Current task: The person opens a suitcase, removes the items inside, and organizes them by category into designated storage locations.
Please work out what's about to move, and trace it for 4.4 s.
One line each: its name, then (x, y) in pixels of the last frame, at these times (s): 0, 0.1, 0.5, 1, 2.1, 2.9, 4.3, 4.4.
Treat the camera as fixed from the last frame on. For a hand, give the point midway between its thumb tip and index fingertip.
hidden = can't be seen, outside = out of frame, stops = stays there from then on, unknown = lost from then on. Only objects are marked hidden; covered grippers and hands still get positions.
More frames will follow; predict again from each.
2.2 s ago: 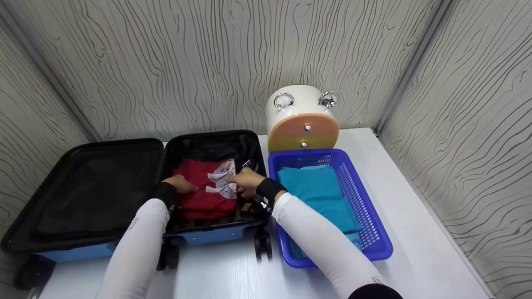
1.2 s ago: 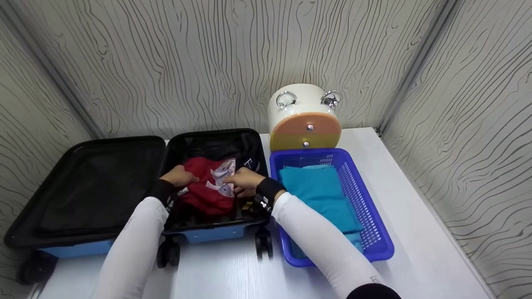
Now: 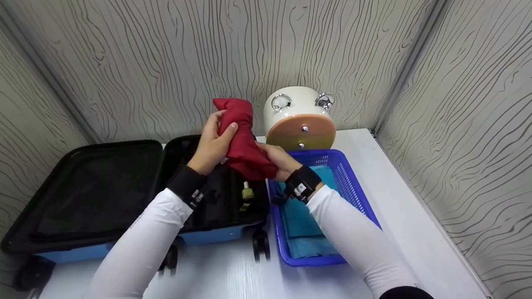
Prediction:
red shirt with white collar: (242, 140) (248, 141) (272, 149) (309, 176) (315, 205) (311, 199) (319, 191) (319, 191)
left hand: (239, 124) (242, 125) (261, 136) (293, 166) (305, 218) (308, 225) (262, 227) (262, 227)
right hand: (257, 153) (264, 153) (298, 153) (336, 162) (338, 210) (318, 214) (280, 203) (280, 202)

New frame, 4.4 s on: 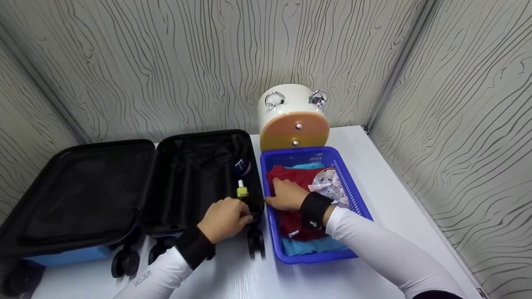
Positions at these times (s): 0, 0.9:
blue plastic basket: (316, 203) (339, 206)
right hand: (275, 200) (294, 203)

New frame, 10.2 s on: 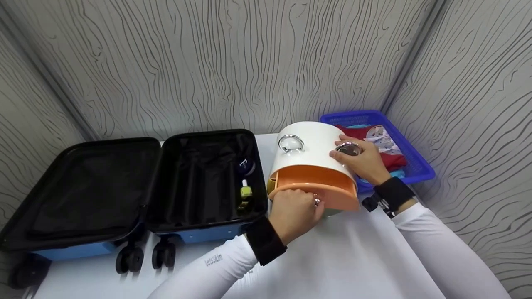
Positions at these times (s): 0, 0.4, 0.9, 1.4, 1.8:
orange drawer with silver knob: (315, 191) (316, 202) stops
left hand: (320, 212) (320, 225) (320, 228) (286, 179) (263, 159)

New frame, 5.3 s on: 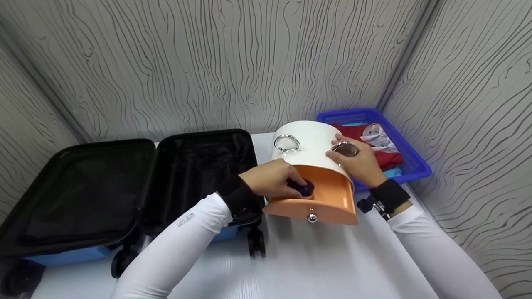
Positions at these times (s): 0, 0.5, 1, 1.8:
orange drawer with silver knob: (311, 204) (311, 204) (312, 204) (311, 193)
left hand: (310, 198) (301, 196) (306, 222) (313, 218)

